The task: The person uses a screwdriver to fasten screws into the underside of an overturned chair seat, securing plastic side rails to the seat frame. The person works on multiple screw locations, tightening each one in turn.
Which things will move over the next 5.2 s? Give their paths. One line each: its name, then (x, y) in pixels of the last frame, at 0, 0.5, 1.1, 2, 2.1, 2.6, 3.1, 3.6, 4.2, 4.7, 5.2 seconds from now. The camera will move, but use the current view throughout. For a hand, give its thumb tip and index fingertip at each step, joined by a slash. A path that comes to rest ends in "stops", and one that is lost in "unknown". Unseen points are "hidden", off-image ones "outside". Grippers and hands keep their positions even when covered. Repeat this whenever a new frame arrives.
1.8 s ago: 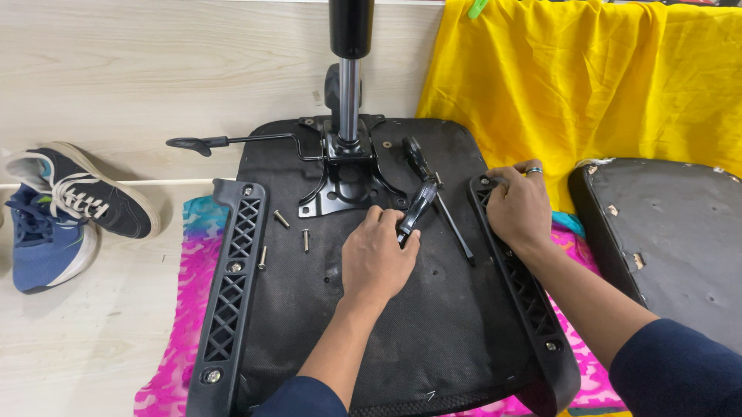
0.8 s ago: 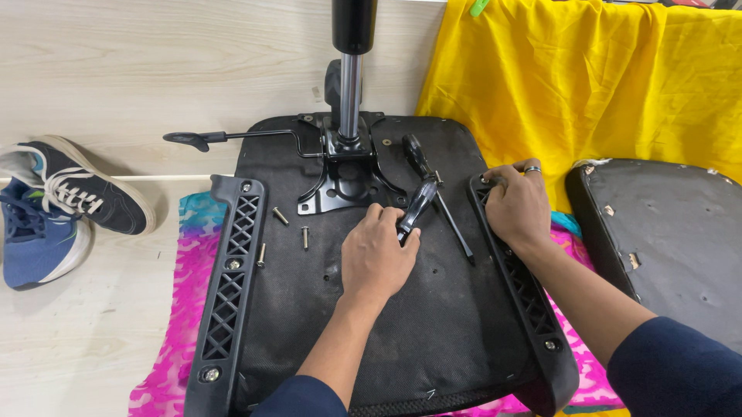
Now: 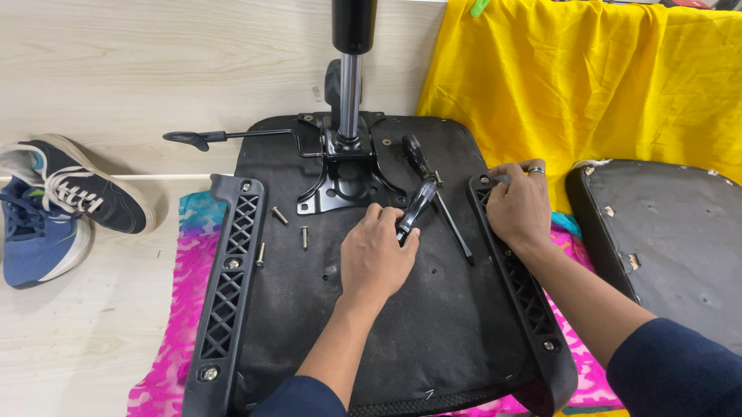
black-handled screwdriver with thick chrome shaft: (403, 229) (405, 230) (405, 230) (403, 230) (403, 230) (407, 232) (436, 208) (433, 206) stops
left hand: (415, 230)/(399, 222) (415, 231)/(399, 224) (415, 231)/(399, 222) (416, 231)/(400, 224) (415, 231)/(400, 224) (417, 231)/(400, 224) (438, 206)/(419, 190) (482, 188)/(493, 179) (485, 174)/(479, 177) (483, 177)/(473, 174) (487, 177)/(474, 171)
right hand: (502, 185)/(493, 175) (500, 185)/(487, 175) (499, 187)/(486, 174) (498, 185)/(487, 175) (501, 185)/(493, 178) (500, 188)/(486, 175) (502, 189)/(487, 174) (497, 184)/(511, 170) stops

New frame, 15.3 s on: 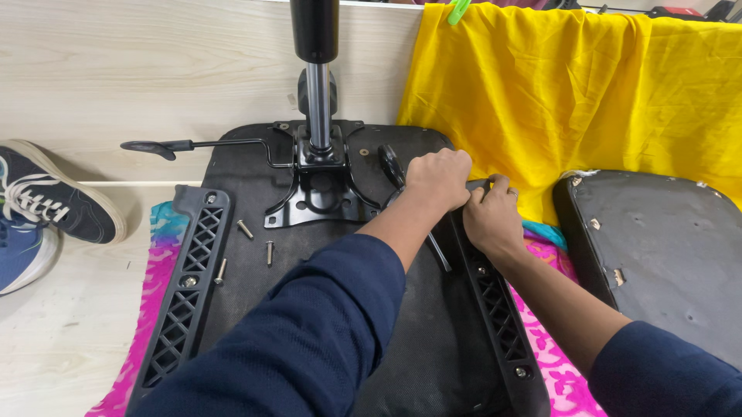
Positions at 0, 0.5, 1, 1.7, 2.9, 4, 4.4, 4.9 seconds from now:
black-handled screwdriver with long thin shaft: (399, 180) (399, 180) (399, 180) (399, 180) (399, 180) (399, 180) (399, 180) (423, 203)
black-handled screwdriver with thick chrome shaft: (377, 220) (377, 220) (377, 220) (377, 220) (377, 220) (361, 264) (357, 277) hidden
silver screw: hidden hidden hidden (460, 197) (348, 232) (341, 240) stops
left hand: (466, 191)/(454, 180) (462, 192)/(453, 186) (460, 191)/(449, 184) (464, 185)/(447, 186) (346, 220)/(340, 220) (416, 214)/(402, 188) (427, 222)/(419, 196) (427, 214)/(416, 199)
right hand: (479, 188)/(498, 178) (479, 187)/(498, 177) (479, 188)/(498, 179) (479, 186)/(499, 177) (463, 198)/(460, 183) (417, 229)/(415, 205) (420, 228)/(414, 187) (425, 216)/(422, 220)

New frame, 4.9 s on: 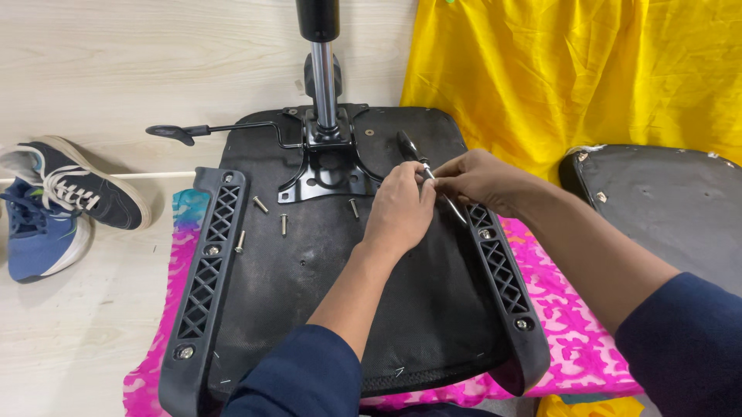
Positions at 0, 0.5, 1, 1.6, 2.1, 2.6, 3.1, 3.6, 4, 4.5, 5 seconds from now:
black-handled screwdriver with long thin shaft: (428, 175) (429, 181) (451, 186) (464, 181) (395, 165) (333, 147) (267, 142) (223, 125) (206, 122) (215, 122) (212, 115)
left hand: (431, 181)/(420, 169) (443, 182)/(422, 177) (459, 188)/(443, 167) (471, 230)/(462, 215) (367, 209)/(370, 212) (285, 206)/(287, 194) (246, 203)/(243, 193) (236, 205)/(227, 190) (238, 206)/(227, 178) (244, 181)/(233, 180) (236, 178)/(234, 179)
right hand: (430, 186)/(428, 191) (447, 209)/(439, 210) (450, 145)/(466, 122) (457, 126)/(487, 77) (431, 108)/(458, 75) (385, 95)/(411, 67) (318, 90)/(335, 52) (265, 82)/(279, 41) (241, 81)/(255, 38) (246, 72)/(270, 40) (240, 69)/(261, 40)

